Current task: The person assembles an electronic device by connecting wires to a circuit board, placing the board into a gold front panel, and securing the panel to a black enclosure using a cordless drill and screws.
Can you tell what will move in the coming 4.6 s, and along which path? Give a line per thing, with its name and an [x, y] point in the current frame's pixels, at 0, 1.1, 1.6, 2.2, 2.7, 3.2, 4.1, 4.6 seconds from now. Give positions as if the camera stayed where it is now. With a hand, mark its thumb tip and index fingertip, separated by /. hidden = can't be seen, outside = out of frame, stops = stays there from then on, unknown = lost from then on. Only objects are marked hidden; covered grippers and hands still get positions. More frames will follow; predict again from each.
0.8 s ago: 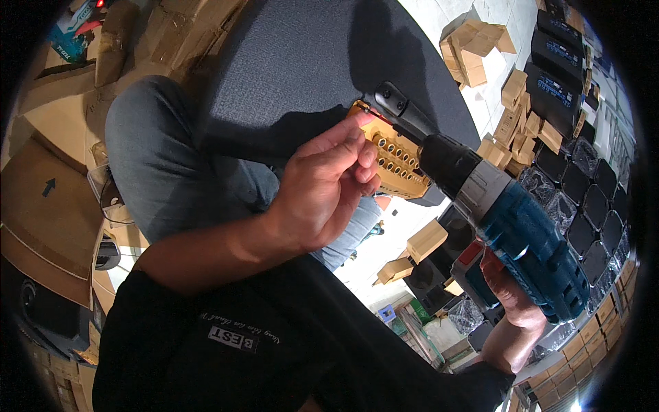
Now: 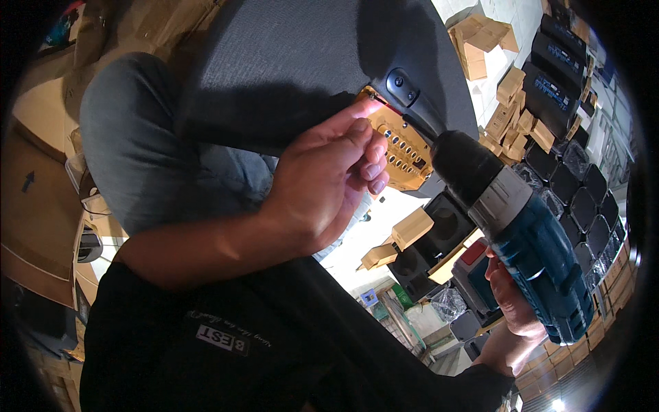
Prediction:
blue cordless drill: [517, 229] [515, 225] [513, 230] [463, 302] [366, 289] [362, 300] [432, 280] [471, 288]
small black screw: hidden hidden hidden hidden [305, 203] [320, 252] [334, 149] [335, 142]
left hand: [359, 118]/[388, 100] [362, 117]/[390, 100] [366, 116]/[393, 97] [265, 181]/[270, 175] [299, 210]/[314, 187] [307, 243]/[323, 243] [316, 155]/[347, 154] [318, 151]/[346, 150]
right hand: [490, 269]/[500, 248] [497, 259]/[506, 243] [496, 256]/[516, 229] [444, 309]/[456, 291] [349, 307]/[354, 291] [346, 316]/[361, 294] [417, 303]/[433, 294] [442, 300]/[460, 289]

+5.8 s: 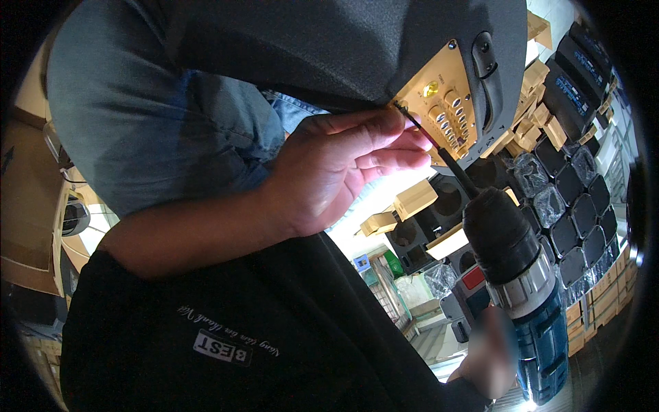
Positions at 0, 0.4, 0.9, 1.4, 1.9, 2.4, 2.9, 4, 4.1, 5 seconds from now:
blue cordless drill: [523, 299] [527, 301] [529, 300] [533, 301] [539, 300] [538, 302] [541, 255] [360, 247] [357, 247] [382, 257]
small black screw: hidden hidden hidden hidden hidden hidden hidden hidden [370, 180] [410, 171]
left hand: [382, 118]/[410, 121] [384, 126]/[411, 124] [385, 127]/[415, 122] [384, 125]/[419, 123] [386, 123]/[417, 125] [386, 130]/[417, 128] [386, 132]/[396, 130] [361, 181]/[367, 153] [371, 181]/[376, 160] [424, 189]/[431, 184]
right hand: [479, 292]/[500, 276] [484, 293]/[504, 276] [483, 291]/[503, 273] [484, 289]/[505, 268] [488, 288]/[509, 266] [491, 285]/[512, 260] [491, 290]/[515, 268] [337, 267]/[342, 249] [333, 264]/[343, 242] [365, 262]/[373, 249]

